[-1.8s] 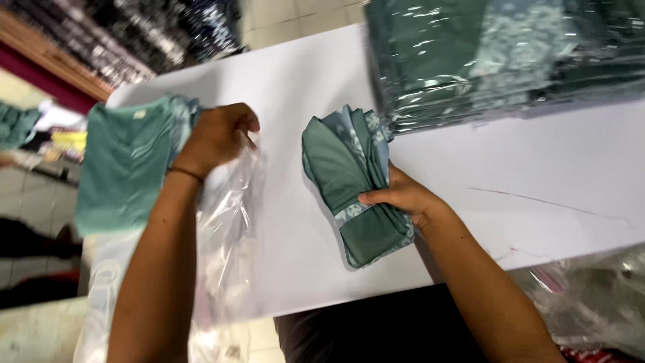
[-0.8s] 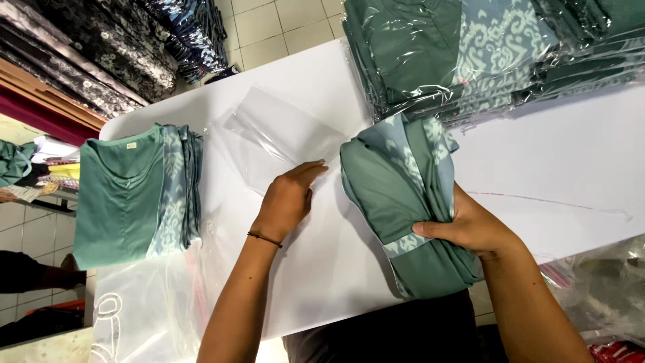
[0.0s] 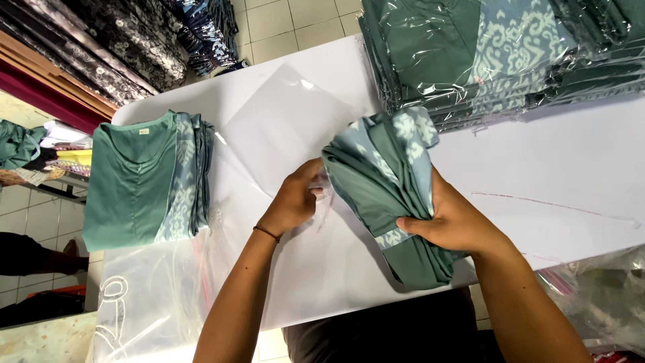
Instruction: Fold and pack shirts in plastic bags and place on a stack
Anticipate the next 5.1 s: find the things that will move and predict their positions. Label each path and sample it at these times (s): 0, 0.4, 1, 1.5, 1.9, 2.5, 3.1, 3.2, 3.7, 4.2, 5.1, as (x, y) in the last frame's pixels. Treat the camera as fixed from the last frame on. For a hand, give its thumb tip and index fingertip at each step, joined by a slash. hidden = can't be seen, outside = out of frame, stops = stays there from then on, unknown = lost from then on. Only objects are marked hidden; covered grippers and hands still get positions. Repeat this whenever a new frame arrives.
folded green shirt with blue patterned panel: (391, 197) (350, 181) (368, 215) (373, 201) (334, 174) (352, 186) (345, 175) (342, 173) (330, 166) (349, 151) (359, 154)
clear plastic bag: (287, 136) (279, 136) (292, 141) (302, 128) (322, 118) (321, 131) (337, 151) (334, 160) (330, 148) (341, 133) (353, 147)
left hand: (312, 194)/(328, 165) (316, 182)/(315, 176) (298, 197)/(318, 158) (290, 184)/(329, 143) (372, 192)/(404, 172) (266, 161)/(282, 153) (337, 211)/(319, 194) (339, 203)/(302, 172) (391, 173)/(393, 177) (391, 228)/(400, 225) (388, 253)/(387, 228)
right hand: (406, 217)/(404, 147) (382, 211)/(369, 155) (397, 231)/(357, 196) (386, 210)/(360, 171) (369, 213)/(356, 174) (361, 211)/(366, 160) (370, 206)/(365, 152) (369, 212)/(359, 156) (362, 210)/(357, 206) (362, 159)/(367, 137) (384, 190)/(383, 138)

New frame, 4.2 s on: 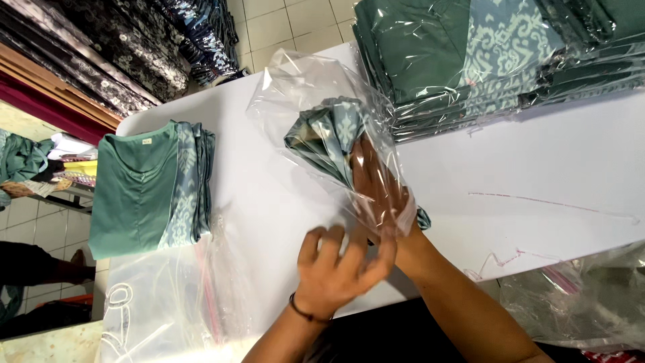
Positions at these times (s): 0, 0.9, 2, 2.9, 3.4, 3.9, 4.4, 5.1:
folded green shirt with blue patterned panel: (341, 156) (351, 159) (332, 140) (309, 154) (318, 154) (313, 154) (317, 162) (333, 170)
clear plastic bag: (331, 139) (345, 152) (338, 151) (323, 157) (322, 161) (318, 157) (321, 165) (330, 178)
left hand: (380, 230)/(388, 227) (379, 255)/(377, 230) (360, 252)/(298, 189) (358, 209)/(374, 194) (377, 172)/(383, 170) (390, 171)/(389, 179) (371, 183)/(376, 202) (321, 229)/(314, 199)
right hand: (353, 164)/(357, 143) (377, 194)/(373, 142) (361, 168)/(351, 115) (332, 175)/(323, 121) (312, 164)/(307, 139) (311, 164)/(325, 124) (304, 155)/(300, 127) (266, 193)/(251, 175)

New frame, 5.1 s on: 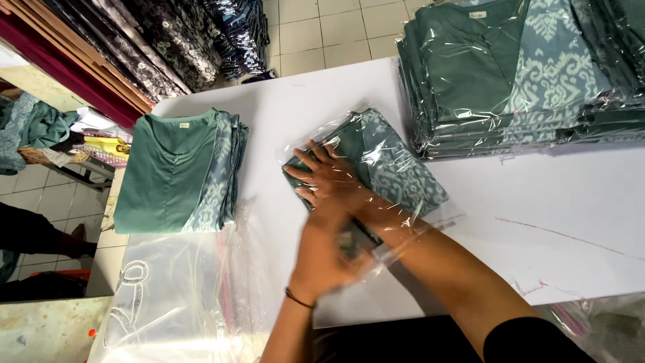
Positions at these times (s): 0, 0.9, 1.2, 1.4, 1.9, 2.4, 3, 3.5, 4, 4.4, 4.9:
folded green shirt with blue patterned panel: (365, 176) (362, 183) (358, 181) (350, 173) (338, 163) (349, 160) (350, 172) (360, 165) (360, 163) (356, 161) (355, 158)
clear plastic bag: (368, 184) (365, 189) (362, 186) (354, 179) (337, 170) (348, 165) (349, 177) (360, 169) (360, 168) stops
left hand: (361, 230)/(360, 200) (284, 166)/(289, 172) (290, 162)/(289, 171) (307, 171)/(304, 190) (298, 142)/(286, 160) (377, 119)/(365, 132) (349, 250)/(317, 181) (345, 226)/(350, 216) (369, 210)/(370, 207) (374, 216)/(375, 216) (375, 232)/(371, 234)
right hand: (296, 191)/(284, 171) (375, 215)/(374, 176) (368, 214)/(381, 165) (361, 206)/(379, 158) (383, 235)/(382, 229) (403, 119)/(392, 122) (382, 191)/(387, 167) (363, 245)/(357, 233) (351, 218)/(340, 197) (336, 194)/(320, 176) (327, 205)/(323, 168)

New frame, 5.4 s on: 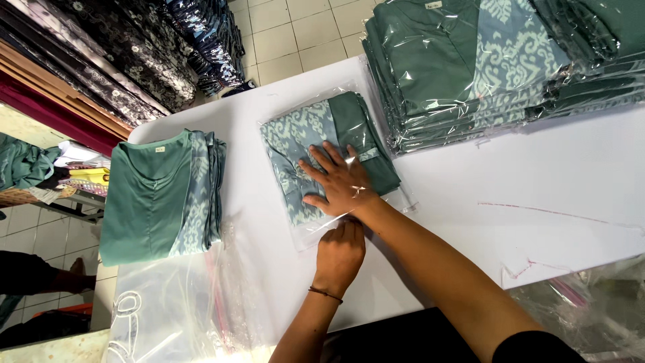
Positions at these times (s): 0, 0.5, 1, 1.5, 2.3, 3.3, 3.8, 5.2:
left hand: (352, 231)/(354, 231) (360, 237)/(357, 225) (304, 178)/(299, 168) (312, 151)/(305, 128) (296, 146)/(288, 128) (295, 245)/(298, 245) (293, 245)/(298, 245) (283, 249)/(283, 234)
right hand: (306, 200)/(300, 163) (312, 195)/(305, 160) (365, 197)/(357, 195) (316, 150)/(316, 120) (319, 143)/(321, 122) (302, 249)/(305, 251) (307, 252)/(311, 253) outside

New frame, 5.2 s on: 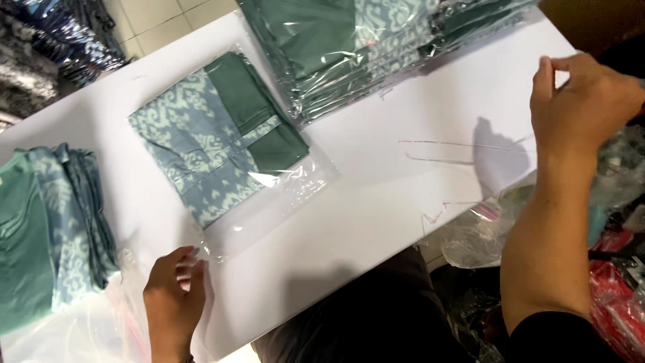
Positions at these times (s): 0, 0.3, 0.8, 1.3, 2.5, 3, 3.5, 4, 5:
clear plastic bag: (230, 149) (230, 149) (230, 149) (230, 149) (223, 154) (215, 145) (212, 134) (221, 139) (216, 139)
long thin pink backing strip: (466, 144) (420, 144) hidden hidden hidden hidden hidden hidden hidden
left hand: (197, 266)/(194, 250) (210, 268)/(203, 252) (195, 259)/(197, 247) (196, 271)/(196, 259) (220, 256)/(218, 259) (156, 215)/(165, 216) (151, 199)/(159, 198) (177, 209)/(175, 210) (190, 136)/(174, 109)
right hand: (545, 64)/(552, 70) (436, 160)/(430, 115) (513, 223)/(516, 218) (467, 171)/(451, 158) (315, 177)/(313, 181) (300, 129)/(296, 132) (291, 118)/(290, 125) (296, 145)/(300, 145) (188, 133)/(188, 97)

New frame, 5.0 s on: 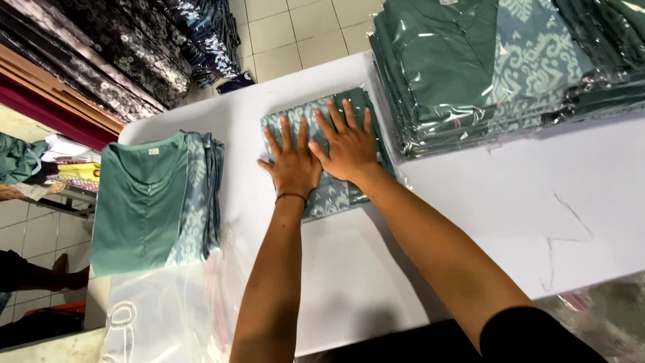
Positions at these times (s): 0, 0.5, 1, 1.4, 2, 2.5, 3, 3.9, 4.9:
folded green shirt with blue patterned panel: (328, 153) (328, 153) (331, 157) (334, 146) outside (484, 35) (472, 43) (448, 156) outside
clear plastic bag: (328, 153) (328, 153) (331, 157) (334, 146) outside (484, 35) (472, 43) (448, 156) outside
stack of bagged green shirts: (480, 71) (480, 71) (480, 71) (480, 71) (480, 71) (480, 71) (502, 46) (491, 164) outside
left hand: (311, 146)/(304, 121) (313, 145)/(305, 123) (303, 140)/(288, 120) (251, 179)/(266, 179) (400, 46)/(383, 39) (416, 27)/(390, 24) outside (375, 109)/(388, 111) (630, 129)/(555, 125)
right hand: (312, 143)/(318, 114) (311, 144)/(319, 113) (316, 223)/(309, 182) (335, 173)/(330, 167) (611, 22)/(582, 23) (546, 88)/(551, 97) (527, 108)/(550, 135) (543, 221)/(576, 217) outside

